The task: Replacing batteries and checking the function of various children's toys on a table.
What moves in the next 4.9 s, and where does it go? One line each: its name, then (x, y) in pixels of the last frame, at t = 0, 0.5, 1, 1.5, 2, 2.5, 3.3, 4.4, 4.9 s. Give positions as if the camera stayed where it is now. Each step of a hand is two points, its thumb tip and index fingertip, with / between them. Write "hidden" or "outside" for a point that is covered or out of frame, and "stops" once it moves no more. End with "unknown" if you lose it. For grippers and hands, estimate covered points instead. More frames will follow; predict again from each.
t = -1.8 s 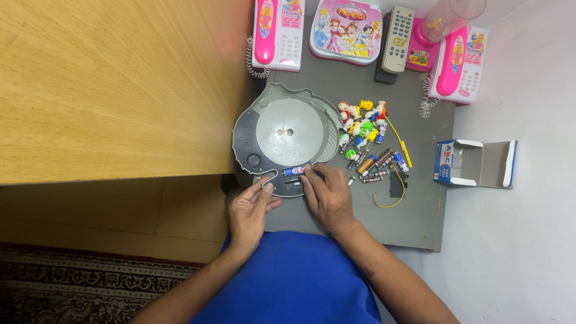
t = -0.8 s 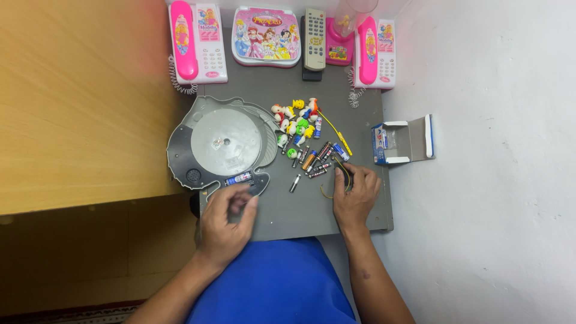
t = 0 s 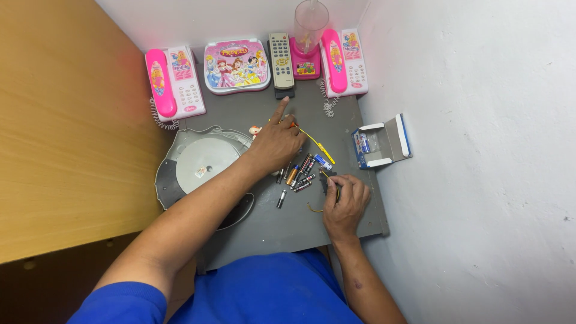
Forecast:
blue and white AA battery: (286, 146) (287, 149) (263, 180) (262, 186) (267, 204) (279, 223) stops
yellow wire with small bulb: (319, 211) (315, 210) (287, 212) (277, 211) (285, 220) (285, 211) (282, 209) stops
left hand: (293, 143)/(295, 138) (287, 150)/(289, 148) (249, 182)/(266, 168) (254, 192)/(266, 175) (270, 222)/(268, 201) (282, 245)/(284, 230) (281, 246)/(288, 230) (282, 242)/(285, 226) (281, 244)/(285, 226)
right hand: (329, 182)/(334, 178) (332, 182)/(335, 181) (311, 172)/(313, 171) (297, 172)/(298, 171) (293, 179)/(296, 161) (296, 189)/(290, 175) (295, 201)/(284, 195) stops

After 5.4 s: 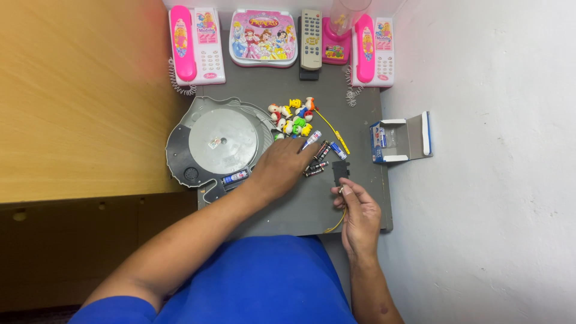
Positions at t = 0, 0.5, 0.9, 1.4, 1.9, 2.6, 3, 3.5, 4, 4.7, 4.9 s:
blue and white AA battery: (311, 139) (325, 132) (323, 133) stops
blue and white AA battery: (337, 150) (337, 150) (323, 160) (303, 174) (294, 180) (304, 192) (307, 206) (308, 203) (308, 201) (298, 190) (292, 184)
yellow wire with small bulb: (340, 221) (344, 227) (346, 226) (323, 216) (305, 204) (319, 184) (316, 187) (314, 189) (313, 187) (333, 192) (327, 185)
left hand: (308, 159)/(316, 147) (319, 145)/(320, 141) (340, 155)/(342, 148) (306, 179)/(308, 168) (283, 177)/(299, 171) (304, 209)/(307, 189) (302, 229)/(313, 215) (303, 227)/(315, 212) (304, 223)/(314, 208) (301, 216)/(305, 198) (289, 204)/(298, 192)
right hand: (346, 190)/(341, 180) (350, 196)/(346, 187) (353, 194)/(348, 185) (344, 177)/(339, 169) (321, 162)/(313, 155) (323, 167)/(316, 159) (326, 185)/(315, 176) (323, 187)/(313, 177) (324, 185)/(312, 176) (335, 151)/(331, 142) (327, 144)/(329, 137)

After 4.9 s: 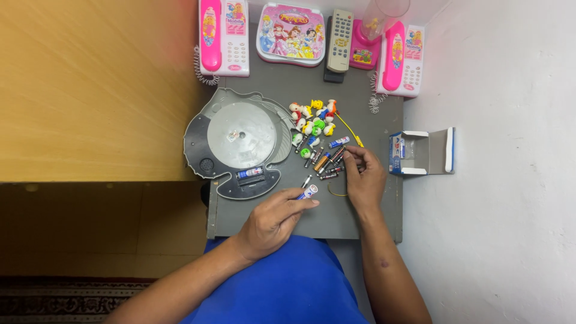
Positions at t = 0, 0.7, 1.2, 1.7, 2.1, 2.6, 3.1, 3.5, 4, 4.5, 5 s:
gray fish-shaped toy base: (238, 140) (238, 140) (241, 145) (240, 151) (241, 145) (241, 145) (244, 150) (238, 151) (241, 151) (239, 146) (239, 145)
blue and white AA battery: (308, 193) (281, 196) (281, 182) (273, 184) (273, 194) (271, 189) (280, 189) (275, 186) (268, 192) stops
left hand: (303, 213)/(313, 202) (271, 212)/(268, 207) (221, 191)/(221, 182) (228, 171)/(244, 177) (238, 179)/(259, 183) (243, 184)/(257, 177) (248, 193)/(257, 184) (246, 191)/(252, 180) (241, 189)/(249, 180) (238, 184)/(246, 172) (238, 181)/(250, 171)
right hand: (346, 154)/(348, 147) (286, 195)/(283, 187) (286, 178)/(284, 173) (283, 180)/(279, 175) (278, 201)/(283, 191) (268, 205)/(314, 171) (270, 199)/(307, 170) (275, 189)/(293, 164) (326, 182)/(332, 174) (362, 184)/(367, 185) (365, 180)/(372, 171)

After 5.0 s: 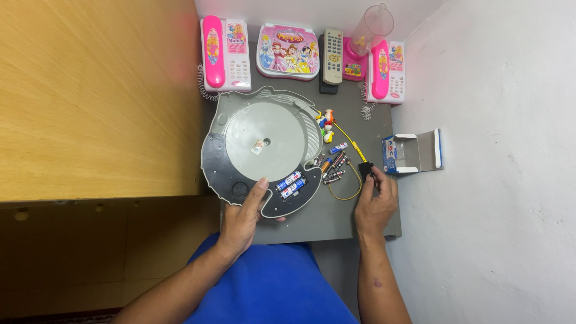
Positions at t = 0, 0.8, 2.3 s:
gray fish-shaped toy base: (263, 148) (273, 141) (272, 151)
black battery cover: (367, 173) (294, 196) (289, 198)
left hand: (262, 183)/(269, 174) (261, 173)/(264, 159) (260, 185)/(262, 171)
right hand: (370, 177)/(375, 169) (305, 202)/(304, 197) (321, 194)/(330, 170)

